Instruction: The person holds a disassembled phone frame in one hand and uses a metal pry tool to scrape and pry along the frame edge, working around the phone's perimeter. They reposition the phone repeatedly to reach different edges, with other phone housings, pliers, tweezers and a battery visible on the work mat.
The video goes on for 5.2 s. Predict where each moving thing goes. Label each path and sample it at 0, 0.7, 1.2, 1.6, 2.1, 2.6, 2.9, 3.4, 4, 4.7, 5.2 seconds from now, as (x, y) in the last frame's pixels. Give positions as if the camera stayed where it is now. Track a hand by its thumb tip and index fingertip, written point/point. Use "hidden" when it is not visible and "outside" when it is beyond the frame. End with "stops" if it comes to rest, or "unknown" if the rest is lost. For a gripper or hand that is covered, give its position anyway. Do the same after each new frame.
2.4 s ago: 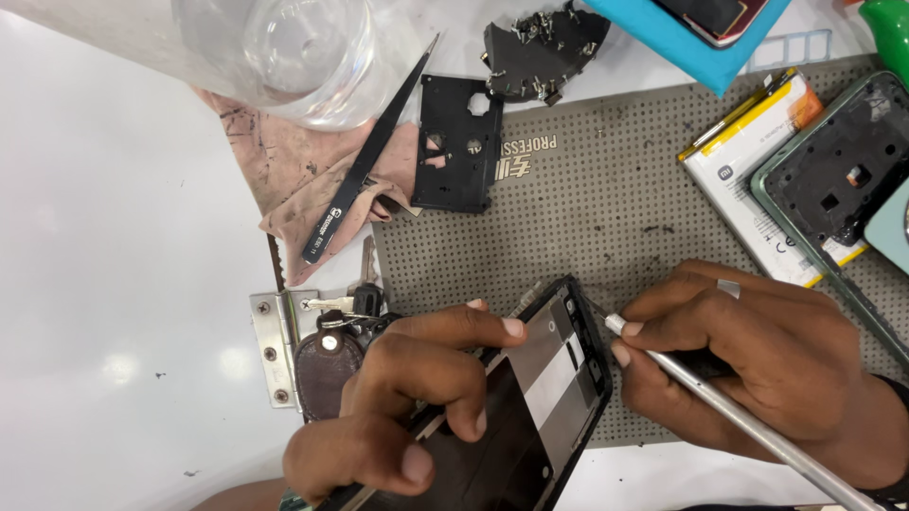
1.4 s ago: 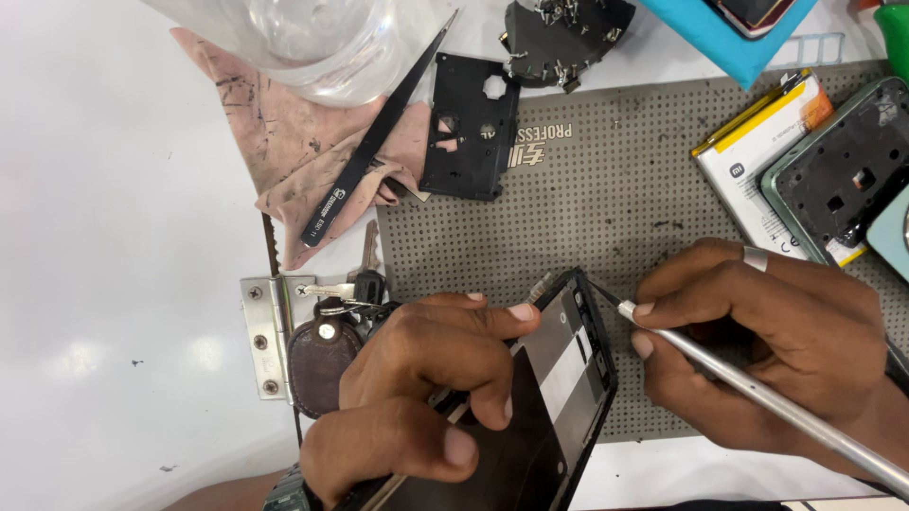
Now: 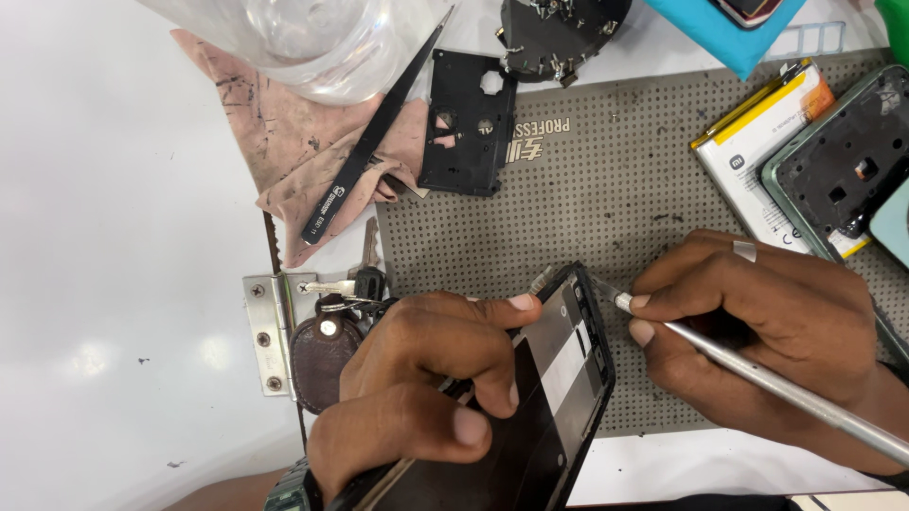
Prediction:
black phone frame: (490, 429) (482, 433) (475, 425) (462, 416) (453, 411) (450, 406) (433, 397) (405, 357) (395, 324) (427, 401) (431, 400)
silver metal pry knife: (753, 373) (761, 378) (749, 379) (756, 389) (753, 380) (747, 378) (725, 370) (705, 361) (701, 352) (732, 370) (737, 367)
left hand: (511, 431)/(471, 416) (495, 405)/(463, 413) (469, 411)/(451, 395) (447, 430)/(443, 381) (445, 438)/(411, 359) (434, 422)/(409, 369) (447, 397)/(393, 289) (518, 415)/(363, 206) (473, 327)/(345, 135) (518, 393)/(409, 302) (524, 394)/(409, 303)
right hand: (640, 328)/(661, 313) (630, 325)/(652, 311) (628, 334)/(646, 306) (619, 330)/(636, 314) (619, 327)/(645, 313) (618, 332)/(637, 312) (619, 339)/(627, 302) (596, 327)/(605, 294) (602, 326)/(604, 291) (611, 328)/(618, 306) (612, 324)/(624, 305)

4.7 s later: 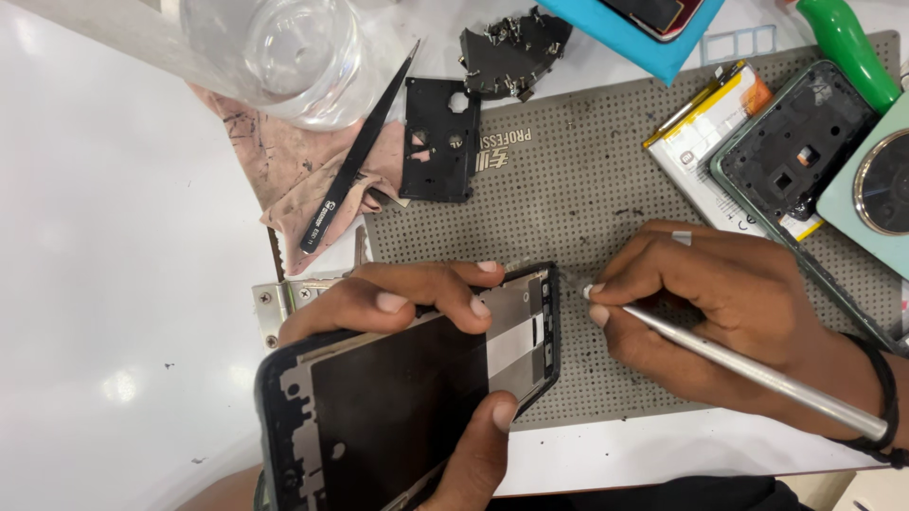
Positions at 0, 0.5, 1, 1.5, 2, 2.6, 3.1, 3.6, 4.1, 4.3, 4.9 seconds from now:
silver metal pry knife: (724, 358) (727, 354) (716, 350) (708, 353) (707, 359) (708, 345) (709, 341) (724, 347) (710, 339) (719, 353) (725, 359)
left hand: (506, 383)/(397, 299) (512, 383)/(396, 300) (504, 389)/(392, 293) (537, 425)/(401, 315) (542, 432)/(406, 310) (563, 430)/(410, 315) (566, 446)/(417, 334) (561, 443)/(422, 322) (561, 451)/(414, 324) (558, 448)/(410, 327) (555, 445)/(412, 321)
right hand: (605, 324)/(611, 302) (606, 320)/(615, 301) (600, 328)/(602, 302) (587, 320)/(590, 295) (596, 334)/(595, 305) (590, 322)/(591, 290) (597, 319)/(601, 294) (591, 326)/(598, 306) (595, 317)/(597, 294) (589, 331)/(591, 309) (591, 334)/(599, 318)

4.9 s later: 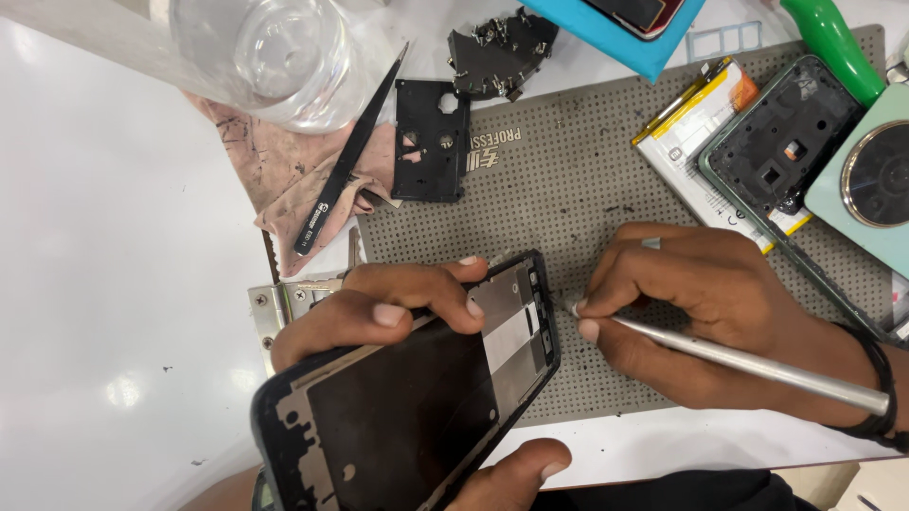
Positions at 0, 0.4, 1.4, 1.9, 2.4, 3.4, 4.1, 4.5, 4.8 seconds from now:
black phone frame: (416, 390) (415, 384) (399, 349) (422, 372) (409, 363) (426, 382) (466, 341) (396, 233) (420, 237)
silver metal pry knife: (720, 353) (726, 352) (717, 339) (683, 332) (663, 331) (712, 296) (780, 280) (703, 322) (690, 351)
left hand: (551, 441)/(405, 320) (525, 400)/(391, 299) (558, 441)/(349, 296) (571, 426)/(388, 330) (550, 430)/(380, 325) (569, 396)/(405, 359) (519, 364)/(501, 348) (388, 291)/(350, 126) (156, 219)/(389, 143)
right hand: (587, 331)/(594, 315) (604, 338)/(611, 331) (593, 317)/(601, 290) (578, 322)/(587, 293) (564, 305)/(567, 275) (596, 279)/(594, 263) (646, 223)/(672, 202) (592, 318)/(588, 291) (602, 357)/(601, 330)

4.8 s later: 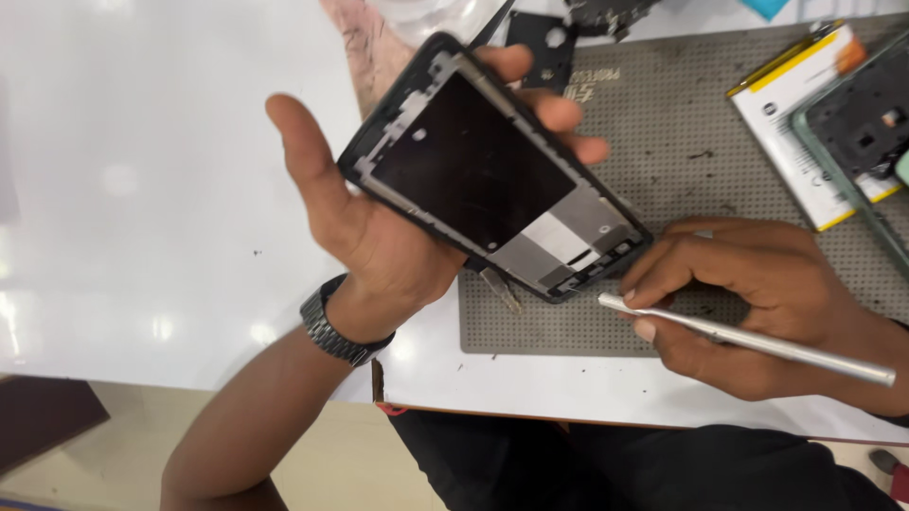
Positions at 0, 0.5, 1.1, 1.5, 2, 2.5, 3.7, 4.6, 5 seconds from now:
black phone frame: (490, 177) (488, 178) (487, 174) (502, 171) (589, 146) (603, 133) (588, 142) (552, 153) (552, 151)
silver metal pry knife: (736, 335) (711, 338) (714, 314) (710, 305) (699, 348) (696, 317) (695, 370) (684, 371) (696, 360)
left hand: (262, 119)/(482, 79) (231, 151)/(506, 122) (236, 144)/(506, 119) (241, 148)/(525, 70) (591, 90)/(654, 76) (578, 26)/(667, 59) (534, 84)/(640, 63) (517, 210)/(600, 94) (520, 207)/(599, 99)
right hand: (642, 332)/(646, 304) (625, 349)/(618, 323) (624, 336)/(617, 312) (624, 339)/(616, 310) (627, 335)/(628, 318) (621, 318)/(603, 299) (623, 340)/(613, 323) (617, 336)/(615, 316) (617, 322)/(623, 311)

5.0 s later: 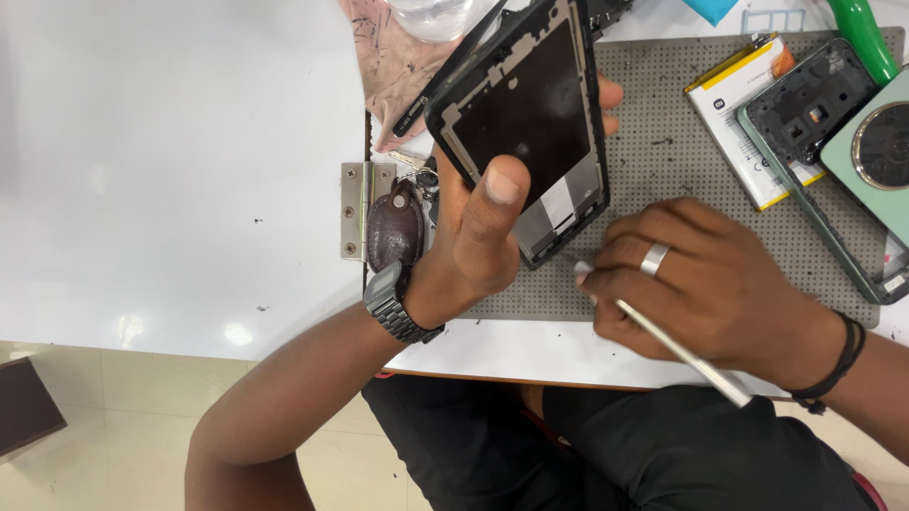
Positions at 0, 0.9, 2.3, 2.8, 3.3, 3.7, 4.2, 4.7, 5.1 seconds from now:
black phone frame: (533, 135) (534, 139) (537, 138) (519, 127) (503, 123) (550, 169) (567, 201) (570, 203) (578, 209)
silver metal pry knife: (658, 331) (647, 340) (662, 329) (646, 339) (683, 302) (770, 280) (790, 238) (761, 282) (750, 294)
left hand: (505, 180)/(574, 93) (518, 191)/(575, 85) (489, 199)/(573, 83) (404, 133)/(558, 82) (396, 62)/(530, 55) (449, 71)/(604, 74) (500, 189)/(620, 178) (516, 197)/(613, 173) (545, 248)/(618, 140)
right hand: (589, 300)/(594, 288) (583, 314)/(582, 301) (602, 291)/(604, 275) (601, 308)/(596, 286) (635, 256)/(641, 249) (669, 233)/(683, 220) (693, 198)/(704, 165) (658, 222)/(676, 212) (655, 234)/(682, 221)

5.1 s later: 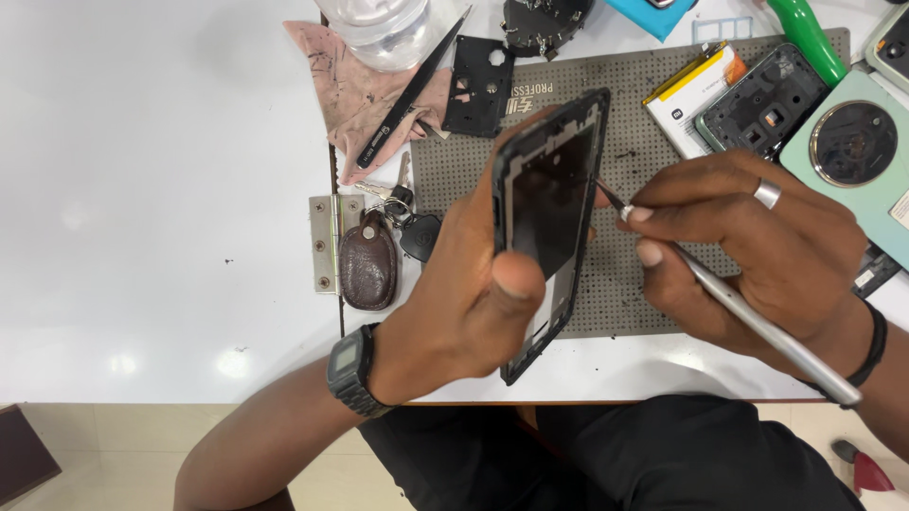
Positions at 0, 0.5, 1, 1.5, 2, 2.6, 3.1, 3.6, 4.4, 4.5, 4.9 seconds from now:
black phone frame: (548, 227) (560, 235) (555, 235) (552, 235) (552, 238) (549, 238) (542, 241) (539, 243) (541, 250) stops
silver metal pry knife: (729, 295) (718, 282) (718, 278) (704, 285) (690, 287) (678, 286) (652, 285) (643, 282) (638, 290) (642, 281) (642, 294)
left hand: (511, 276)/(585, 152) (527, 313)/(572, 129) (532, 316)/(577, 124) (537, 317)/(576, 125) (532, 316)/(576, 142) (531, 313)/(559, 118) (515, 312)/(549, 117) (530, 287)/(576, 197) (514, 311)/(569, 219) (548, 299)/(580, 223) (545, 315)/(583, 195)
right hand: (631, 241)/(656, 227) (635, 224)/(666, 204) (640, 228)/(669, 205) (621, 233)/(654, 212) (620, 225)/(652, 209) (610, 216)/(636, 208) (597, 225)/(607, 211) (593, 217)/(614, 205) (584, 226)/(606, 218) (586, 215)/(618, 209) (584, 224)/(614, 219)

